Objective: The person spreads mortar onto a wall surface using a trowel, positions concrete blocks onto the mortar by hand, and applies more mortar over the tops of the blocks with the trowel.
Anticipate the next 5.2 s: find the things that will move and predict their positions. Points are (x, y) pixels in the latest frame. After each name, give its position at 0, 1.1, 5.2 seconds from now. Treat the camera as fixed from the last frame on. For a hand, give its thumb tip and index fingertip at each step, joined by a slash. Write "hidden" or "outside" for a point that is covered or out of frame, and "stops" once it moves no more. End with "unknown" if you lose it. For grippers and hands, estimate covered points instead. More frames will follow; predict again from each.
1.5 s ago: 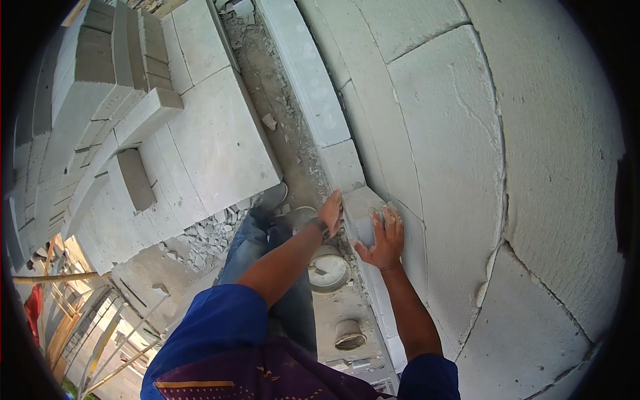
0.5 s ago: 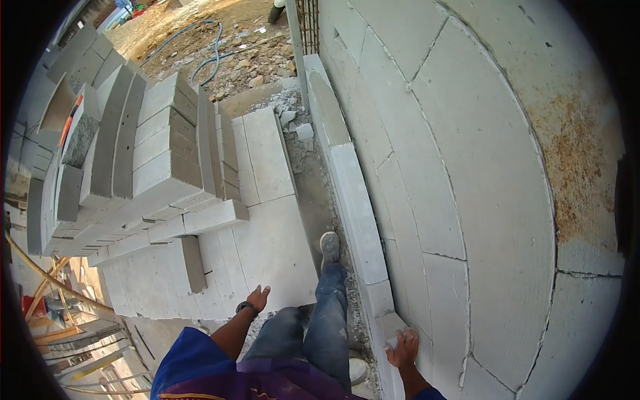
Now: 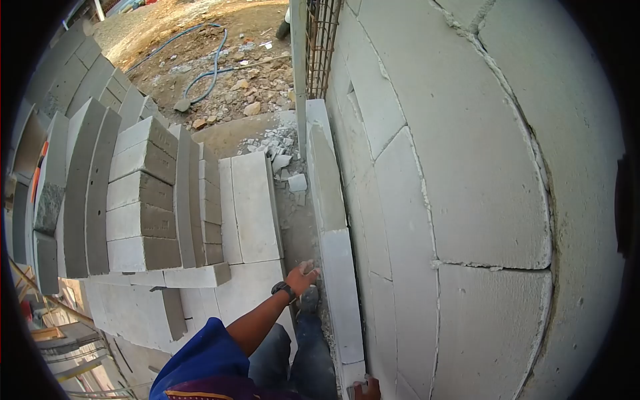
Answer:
left hand: (319, 272)/(310, 263) (286, 201)/(280, 200) unknown
right hand: (354, 386)/(368, 378) (289, 94)/(302, 91) unknown

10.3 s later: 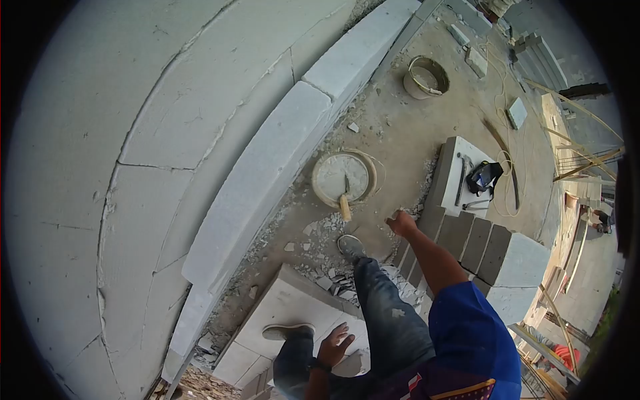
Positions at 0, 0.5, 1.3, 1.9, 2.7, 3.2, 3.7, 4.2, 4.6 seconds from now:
round bucket of wet mortar: (344, 178) (344, 178) (283, 317) (261, 333) (256, 333) (257, 330) (254, 334) (257, 334) (259, 330)
wooden-handled trowel: (345, 199) (345, 199) (309, 313) (268, 336) (280, 324) (288, 313) (286, 313) (277, 312) (223, 271)
left hand: (347, 335)/(339, 325) (339, 324)/(334, 323) (296, 335)/(293, 335) (263, 356)/(269, 350) (262, 347)/(265, 340) (266, 344)/(267, 337) (257, 354)/(258, 348) (253, 356)/(256, 347) (256, 352)/(264, 339)
right hand: (385, 221)/(395, 217) (373, 167)/(376, 172) (287, 310)/(301, 311) (265, 362)/(268, 353) (264, 299)/(269, 282) (296, 334)/(289, 324) (287, 331)/(280, 321) (283, 339)/(282, 322) (245, 296)/(229, 288)

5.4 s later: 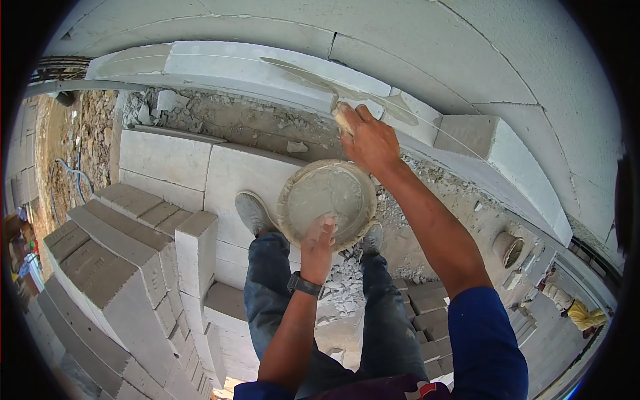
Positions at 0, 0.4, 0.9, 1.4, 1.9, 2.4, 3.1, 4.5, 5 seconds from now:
round bucket of wet mortar: (327, 204) (325, 205) (334, 204) (323, 207) (309, 209) (300, 208) (315, 208) (316, 202) (301, 204)
wooden-handled trowel: (318, 88) (362, 191) (334, 202) (370, 195) (262, 65) (222, 64) (257, 92) (198, 112) (225, 69)
left hand: (327, 221)/(331, 216) (323, 220)/(325, 211) (327, 219)/(332, 206) (310, 223)/(329, 217) (320, 225)/(322, 219) (309, 219)/(314, 214) (324, 222)/(329, 218) (343, 248)/(335, 233) (331, 237)/(318, 218)
right hand: (347, 136)/(347, 109) (374, 241)/(380, 220) (335, 234)/(337, 229) (389, 245)/(389, 225) (293, 101)/(298, 81) (246, 93)/(252, 79) (252, 116)/(258, 126) (200, 135)/(204, 148) (242, 100)/(243, 77)

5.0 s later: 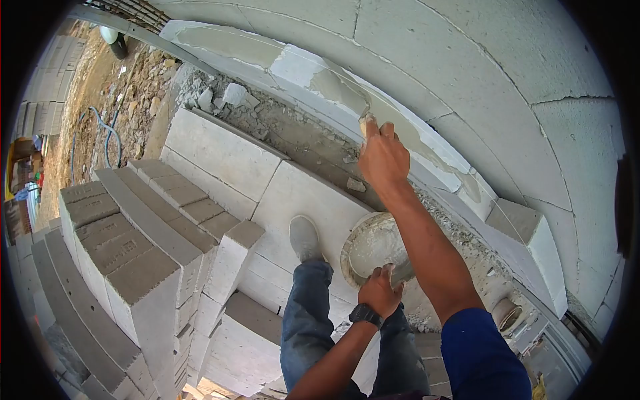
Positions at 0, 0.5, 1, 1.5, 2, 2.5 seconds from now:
wooden-handled trowel: (358, 106) (350, 102) (354, 82) (406, 130) (393, 114) (431, 144)
right hand: (368, 145)/(372, 122) (357, 141)/(363, 121) (361, 121)/(359, 118) (418, 164)/(415, 164) (407, 120)/(409, 133) (446, 166)/(444, 177)

